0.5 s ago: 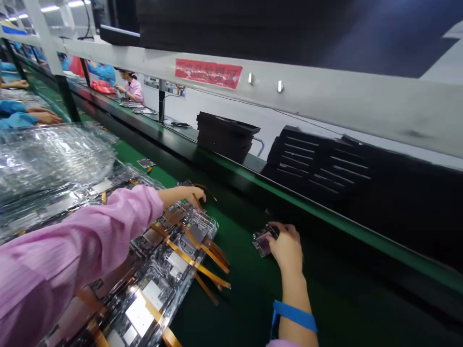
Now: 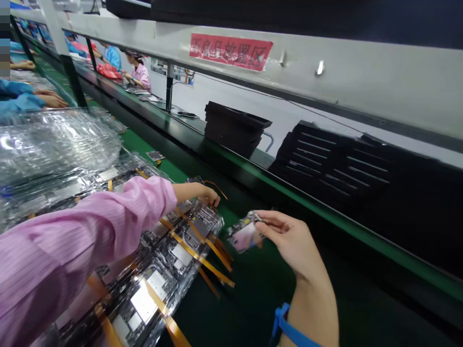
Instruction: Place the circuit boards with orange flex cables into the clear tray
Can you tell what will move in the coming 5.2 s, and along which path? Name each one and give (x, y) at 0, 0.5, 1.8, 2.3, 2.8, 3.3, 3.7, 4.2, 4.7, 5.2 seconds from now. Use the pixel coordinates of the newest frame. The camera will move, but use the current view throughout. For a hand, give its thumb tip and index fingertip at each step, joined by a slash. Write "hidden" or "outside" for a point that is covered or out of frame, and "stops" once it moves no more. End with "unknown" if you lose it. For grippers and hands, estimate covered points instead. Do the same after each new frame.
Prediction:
circuit board with orange flex cable: (245, 234) (203, 225) (202, 221) stops
circuit board with orange flex cable: (199, 180) (206, 182) (116, 215) (180, 250) (185, 249) (183, 242) stops
circuit board with orange flex cable: (154, 155) (154, 155) (214, 196) (222, 201) (239, 190) (247, 184) (254, 181) (263, 183) (206, 239) (156, 287)
circuit board with orange flex cable: hidden hidden (170, 167) (170, 167) (170, 167) (183, 178) (191, 175) (116, 217) outside outside
right hand: (253, 221)/(249, 212) (207, 212)/(205, 203) (206, 197)/(220, 195) (226, 195)/(225, 191) (245, 184)/(248, 179) (255, 179)/(260, 175) (262, 176)/(268, 173) (274, 175)/(286, 171) unknown

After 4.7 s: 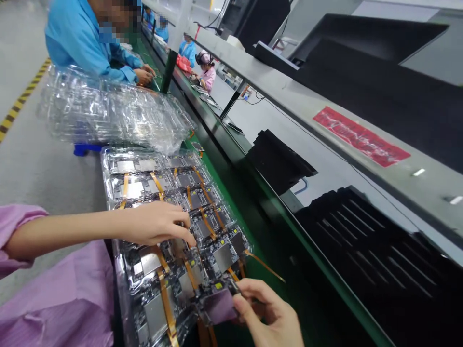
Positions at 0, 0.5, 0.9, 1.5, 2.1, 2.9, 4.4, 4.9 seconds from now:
circuit board with orange flex cable: (254, 271) (192, 284) (196, 278) (194, 281) stops
circuit board with orange flex cable: (177, 246) (158, 269) (184, 278) (183, 319) (177, 307) (170, 316) hidden hidden
circuit board with orange flex cable: (196, 147) (196, 147) (196, 147) (196, 147) (196, 147) hidden (217, 188) (224, 189)
left hand: (174, 229)/(192, 245) (170, 245)/(183, 248) (173, 247)/(185, 254) (185, 301)/(186, 299) (154, 313)/(184, 278) (138, 319)/(168, 301) (219, 196)/(222, 185) unknown

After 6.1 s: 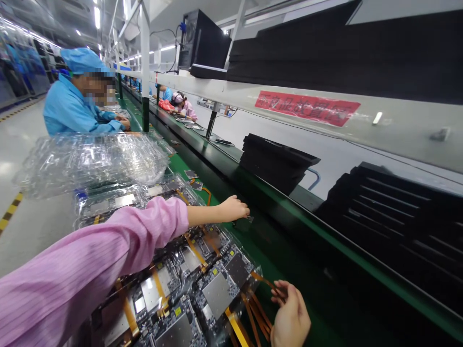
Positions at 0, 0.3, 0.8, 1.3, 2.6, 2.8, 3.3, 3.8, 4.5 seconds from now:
circuit board with orange flex cable: (245, 217) (242, 210) (215, 245) stops
circuit board with orange flex cable: (198, 185) hidden hidden hidden (219, 204) (221, 211) (224, 216) (208, 224) (190, 253)
circuit board with orange flex cable: (191, 174) (191, 174) (191, 174) (191, 174) (191, 174) (191, 174) (191, 174) (191, 174) (215, 208)
left hand: (246, 216)/(244, 215) (243, 193)/(241, 193) (219, 233)/(218, 235) (217, 233)/(218, 235) (224, 200)/(227, 202) (221, 202)/(224, 204) (230, 215)/(232, 210) (223, 218)/(220, 216) (222, 222)/(228, 220)
right hand: (287, 282)/(280, 284) (285, 283)/(276, 284) (285, 281)/(274, 283) (284, 282)/(273, 282) (286, 284)/(274, 283) (285, 282)/(275, 283) (282, 283)/(273, 284) stops

